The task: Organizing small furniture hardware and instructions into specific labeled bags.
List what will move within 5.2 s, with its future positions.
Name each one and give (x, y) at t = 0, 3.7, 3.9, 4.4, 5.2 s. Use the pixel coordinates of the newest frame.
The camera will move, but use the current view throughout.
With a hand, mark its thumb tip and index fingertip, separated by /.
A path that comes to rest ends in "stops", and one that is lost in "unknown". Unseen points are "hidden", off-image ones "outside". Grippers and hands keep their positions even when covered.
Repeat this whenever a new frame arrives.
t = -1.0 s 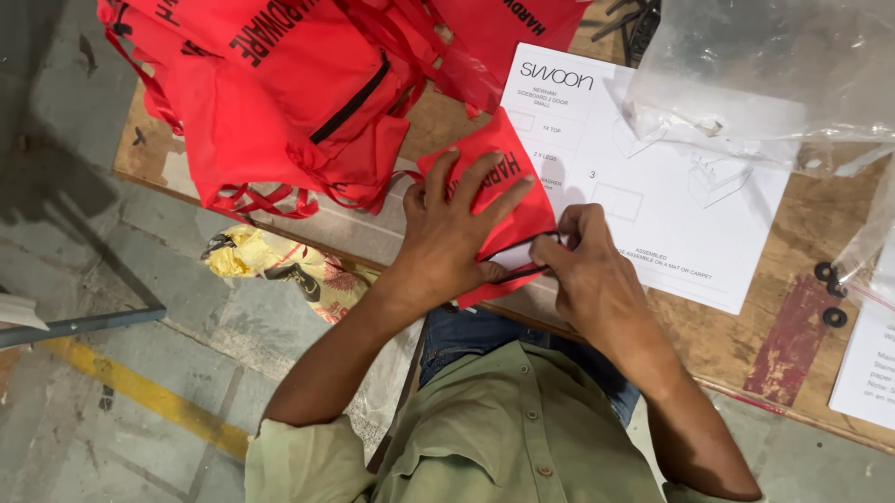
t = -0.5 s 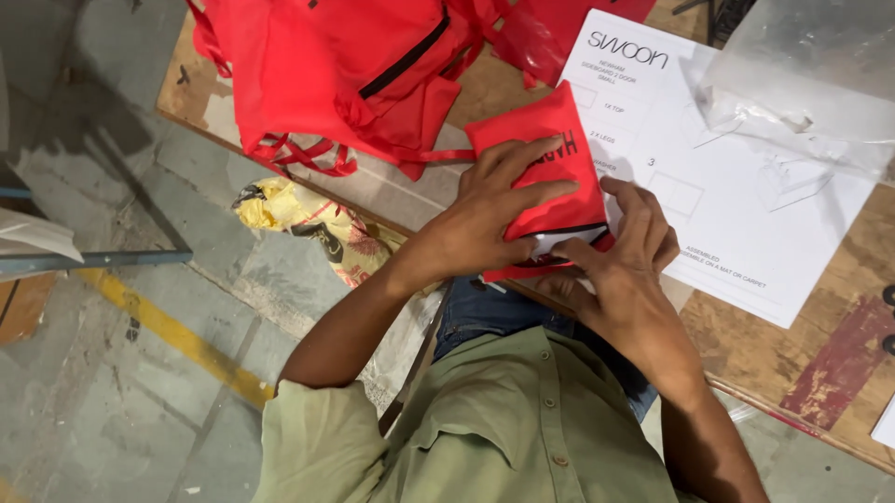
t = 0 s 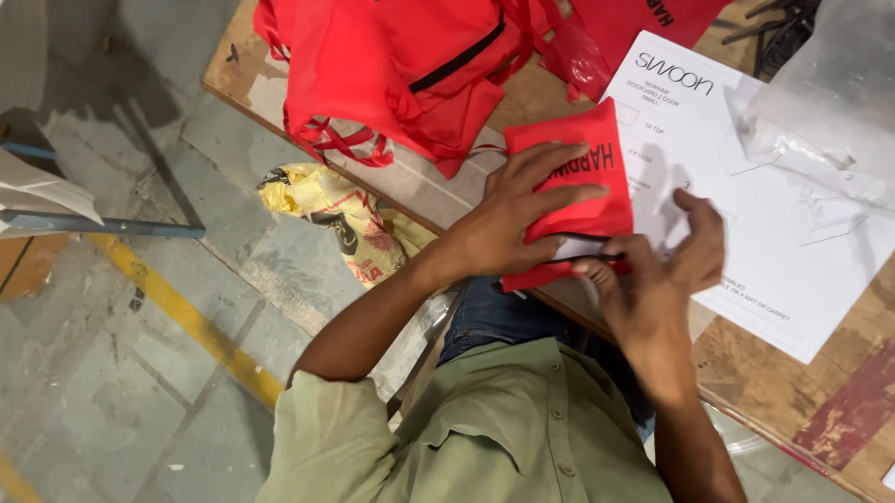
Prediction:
red zippered hardware pouch: (571, 193) (565, 205) (560, 210) (565, 224) (619, 215)
left hand: (556, 253)/(592, 194) (559, 312)/(559, 262) (556, 311)/(556, 263) (564, 315)/(566, 270) (615, 293)/(621, 245)
right hand: (582, 261)/(610, 250) (640, 238)/(641, 238) (634, 241)/(632, 241) (637, 272)/(639, 263) (721, 277)/(753, 271)

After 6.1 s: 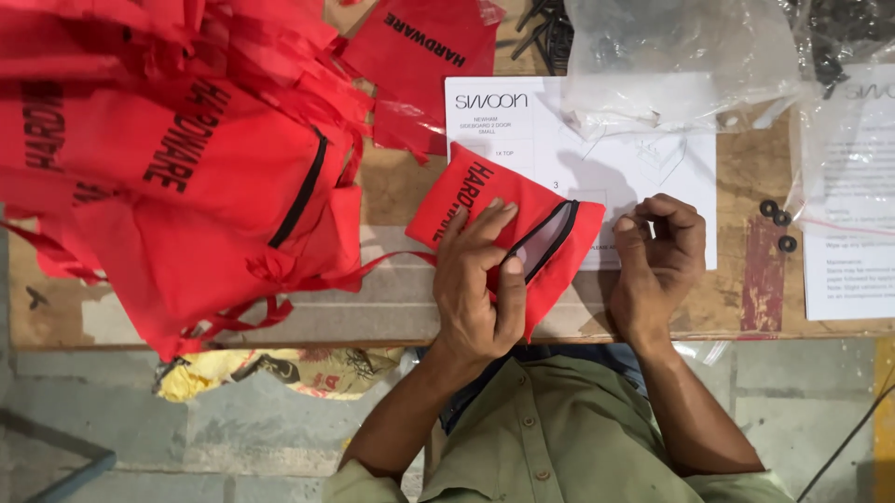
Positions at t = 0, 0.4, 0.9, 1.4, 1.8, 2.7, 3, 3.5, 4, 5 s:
red zippered hardware pouch: (506, 235) (539, 241) (637, 250) (640, 239) (620, 232) (614, 232) (611, 233) (632, 236) (594, 238) (569, 242)
left hand: (514, 258)/(504, 257) (524, 257)/(516, 251) (640, 276)/(630, 270) (665, 292)/(650, 260) (651, 310)/(628, 245) (629, 294)/(601, 247) (613, 277)/(598, 264) (619, 271)/(613, 288) (580, 288)/(555, 258) (567, 300)/(565, 272)
right hand: (626, 224)/(654, 210) (640, 239)/(656, 227) (599, 283)/(612, 251) (567, 306)/(571, 282) (562, 319)/(564, 273) (572, 298)/(569, 268) (578, 282)/(577, 264) (639, 277)/(726, 237) (627, 293)/(639, 258) (660, 322)/(635, 298)

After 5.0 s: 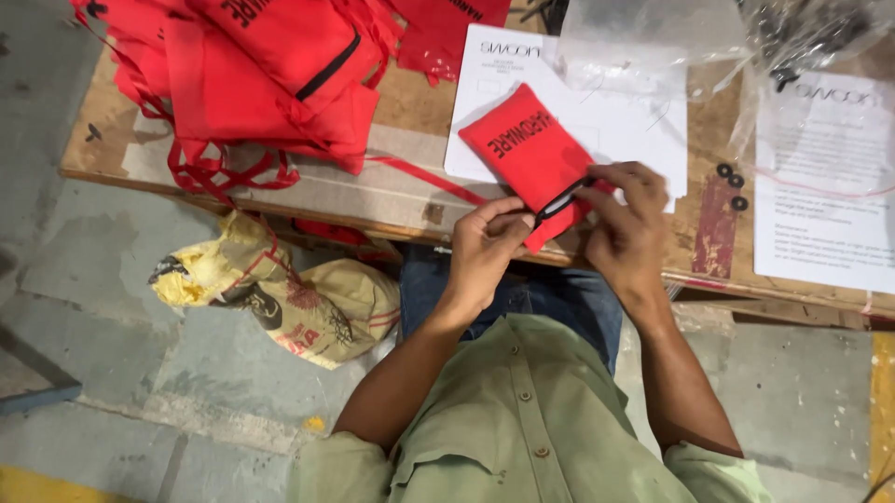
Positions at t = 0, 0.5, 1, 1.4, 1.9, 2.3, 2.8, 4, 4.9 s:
red zippered hardware pouch: (531, 156) (538, 162) (539, 163) (538, 163) (541, 162) (540, 158) (543, 159) outside hidden
left hand: (526, 216)/(529, 201) (509, 226)/(520, 213) (508, 234)/(513, 214) (503, 239)/(509, 211) (502, 242)/(509, 209) (506, 235)/(506, 212) (515, 221)/(490, 196) (540, 251)/(547, 216) (472, 226)/(473, 211)
right hand: (598, 231)/(576, 196) (540, 247)/(532, 216) (545, 241)/(538, 208) (540, 250)/(540, 215) (535, 247)/(545, 224) (526, 243)/(528, 208) (564, 208)/(568, 179) outside (756, 176)/(767, 162)

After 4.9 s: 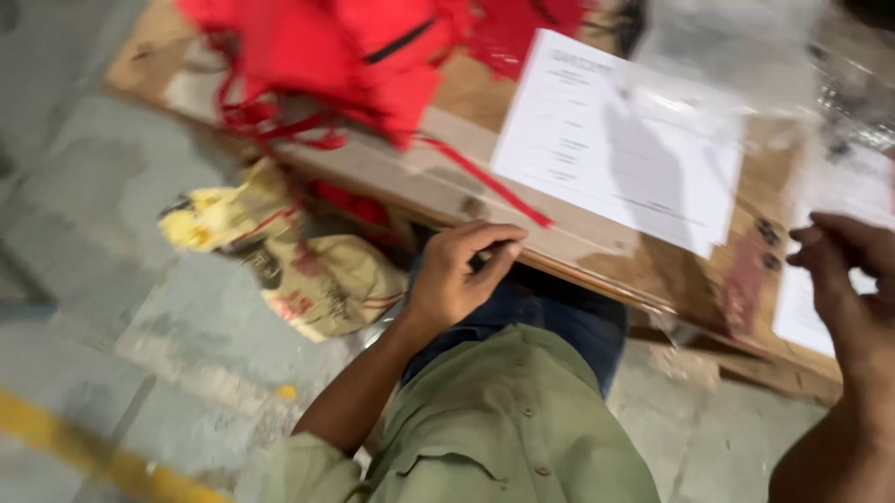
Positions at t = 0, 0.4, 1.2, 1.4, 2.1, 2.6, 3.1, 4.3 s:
red zippered hardware pouch: (350, 205) (350, 205) (345, 191) (348, 195) (348, 209) (419, 290) (531, 283) (584, 262)
left hand: (514, 245)/(516, 231) (386, 204)/(386, 189) (352, 199)/(347, 206) (368, 201)/(353, 208) (326, 236)/(322, 222) (369, 254)/(399, 244) (527, 281)/(539, 241) (540, 250)/(544, 232)
right hand: (812, 240)/(823, 228) (641, 231)/(646, 220) (627, 196)/(628, 196) (617, 195)/(621, 193) (622, 191)/(632, 191) (474, 327)/(495, 236) (552, 278)/(554, 263) (639, 269)/(665, 259)

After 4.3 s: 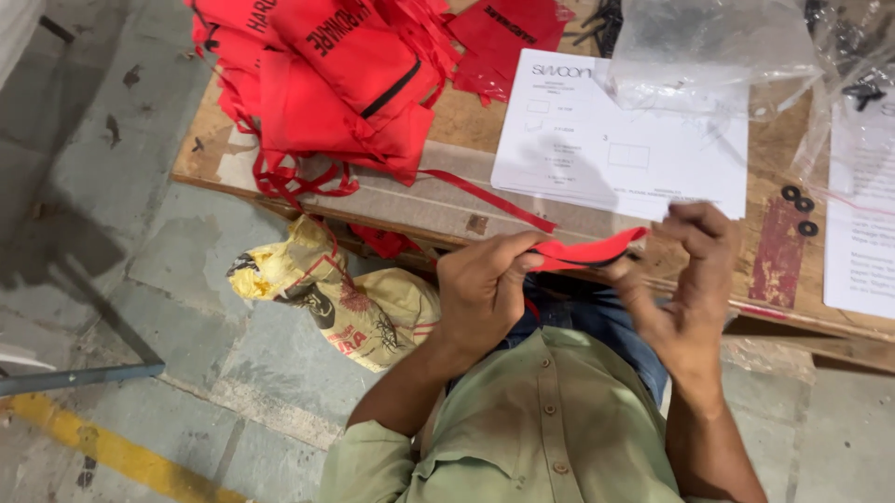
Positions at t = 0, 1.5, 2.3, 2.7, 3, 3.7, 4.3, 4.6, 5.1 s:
red zippered hardware pouch: (585, 251) (553, 205) (537, 202) (538, 206) (539, 206) (540, 204) (542, 198) (540, 202) (543, 205)
black Allen key: hidden hidden hidden hidden (596, 28) (611, 161) (583, 184) hidden hidden
left hand: (538, 249)/(539, 232) (561, 204)/(582, 186) (552, 200)/(572, 183) (551, 206)/(570, 188) (553, 207)/(573, 188) (558, 197)/(568, 184) (553, 192)/(571, 170) (562, 197)/(577, 177) (565, 201)/(580, 183)
right hand: (640, 248)/(668, 233) outside/(891, 59) (644, 83)/(645, 82) (585, 56)/(590, 47) (606, 47)/(601, 46) (629, 130)/(620, 122) (604, 192)/(583, 179) (830, 114)/(800, 116) (805, 96)/(818, 63)

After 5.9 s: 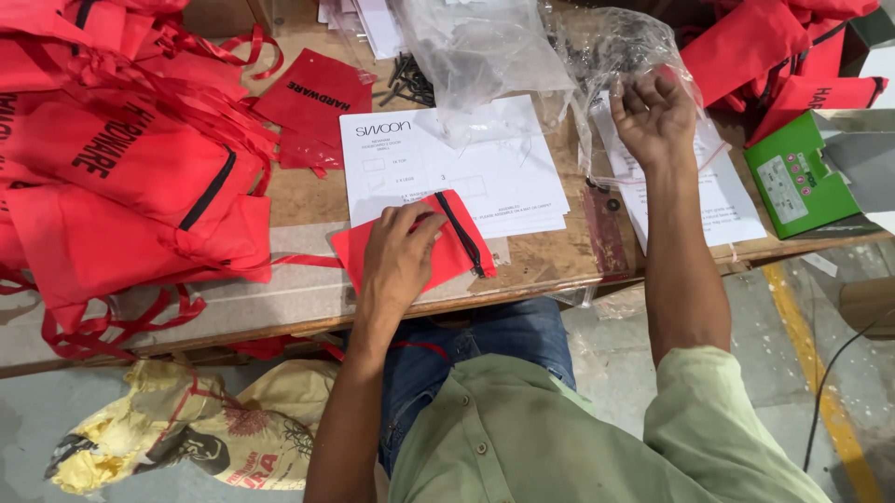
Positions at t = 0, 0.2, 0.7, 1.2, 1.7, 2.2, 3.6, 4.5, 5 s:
red zippered hardware pouch: (413, 246) (414, 243) (394, 245) stops
bunch of black bolts: (646, 101) (631, 120) (493, 246) (496, 254) (491, 258) (491, 262) (491, 262) (492, 259) (517, 259)
bunch of black bolts: hidden hidden hidden hidden hidden hidden (623, 106) (632, 78) (537, 206)
left hand: (433, 236)/(444, 214) (441, 222)/(443, 203) (462, 220)/(489, 193) (456, 226)/(490, 195) (450, 229)/(487, 204) (455, 231)/(491, 208) (454, 232)/(491, 208) (454, 228)/(493, 204) (473, 229)/(514, 214)
right hand: (663, 84)/(650, 80) (671, 106)/(637, 105) (571, 212)/(492, 222) (646, 94)/(650, 99) (580, 85)/(585, 64) (615, 75)/(615, 65) (630, 82)/(619, 89) (628, 65)/(628, 57) (523, 211)/(510, 203)

